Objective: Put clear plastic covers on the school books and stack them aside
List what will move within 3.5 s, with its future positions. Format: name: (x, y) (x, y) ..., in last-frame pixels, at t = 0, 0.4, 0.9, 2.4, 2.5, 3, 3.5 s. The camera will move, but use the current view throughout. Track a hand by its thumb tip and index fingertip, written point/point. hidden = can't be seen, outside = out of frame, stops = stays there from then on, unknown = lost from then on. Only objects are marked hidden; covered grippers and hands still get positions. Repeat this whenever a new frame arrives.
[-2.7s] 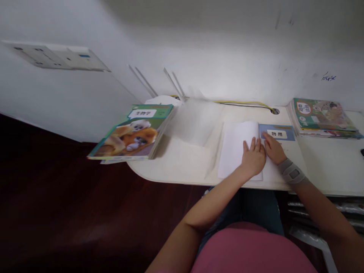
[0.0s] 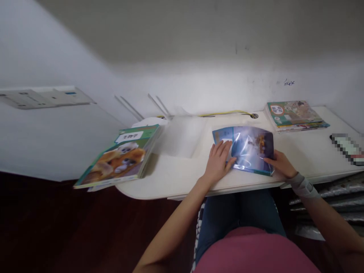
clear plastic book cover: (247, 147) (248, 143) (243, 140) (246, 149) (248, 150) (246, 148) (241, 150)
left hand: (234, 156)/(230, 140) (221, 141)/(212, 132) (221, 132)/(220, 141) (236, 153)/(236, 143) (231, 149)/(229, 142) (225, 128)/(225, 131) (215, 135)/(215, 135)
right hand: (263, 158)/(262, 156) (269, 142)/(269, 142) (246, 115)/(246, 121) (246, 155)/(245, 146) (258, 150)/(257, 142) (271, 134)/(272, 137) (262, 130)/(260, 130)

